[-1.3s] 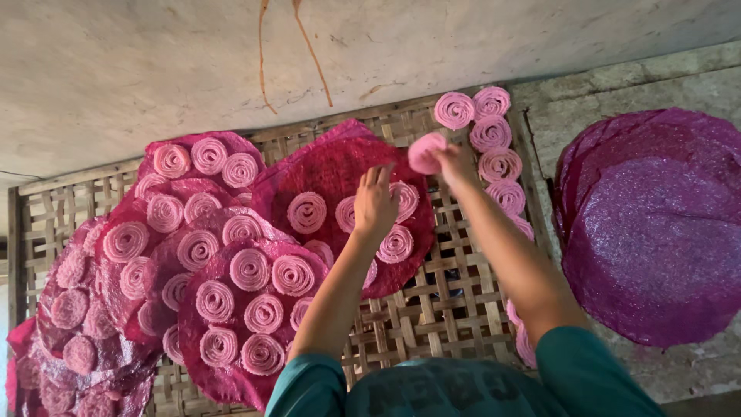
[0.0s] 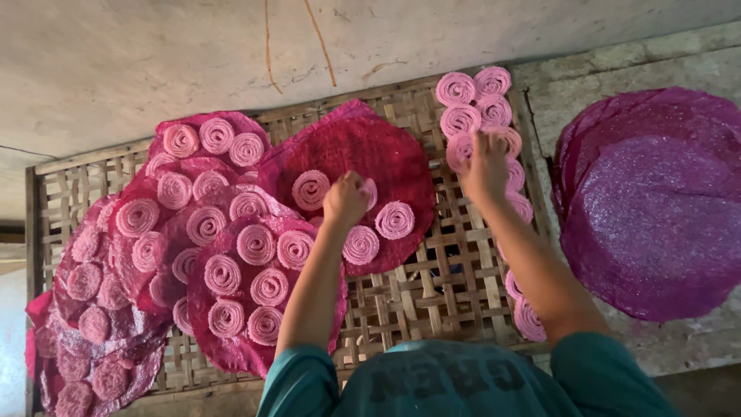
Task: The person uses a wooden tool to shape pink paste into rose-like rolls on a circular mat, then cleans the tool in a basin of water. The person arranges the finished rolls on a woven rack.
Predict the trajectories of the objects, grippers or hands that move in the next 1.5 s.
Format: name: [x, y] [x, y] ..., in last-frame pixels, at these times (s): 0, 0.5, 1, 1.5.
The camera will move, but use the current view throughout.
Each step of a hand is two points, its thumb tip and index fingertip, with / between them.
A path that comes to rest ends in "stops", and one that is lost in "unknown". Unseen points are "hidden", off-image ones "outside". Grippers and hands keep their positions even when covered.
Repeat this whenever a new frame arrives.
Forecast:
pink rose-shaped roll: [463, 152] [429, 169] stops
pink rose-shaped roll: [365, 193] [456, 191] [428, 209] [428, 209]
pink rose-shaped roll: [395, 220] [390, 232] [415, 258] [423, 250]
pink rose-shaped roll: [360, 244] [360, 244] [360, 244] [299, 308]
left hand: [366, 187]/[361, 185] [387, 233]/[380, 218] [390, 267]/[390, 251] [338, 282]/[334, 272]
right hand: [457, 164]/[463, 145] [456, 191]/[458, 175] [429, 243]/[420, 241] [440, 245]/[442, 223]

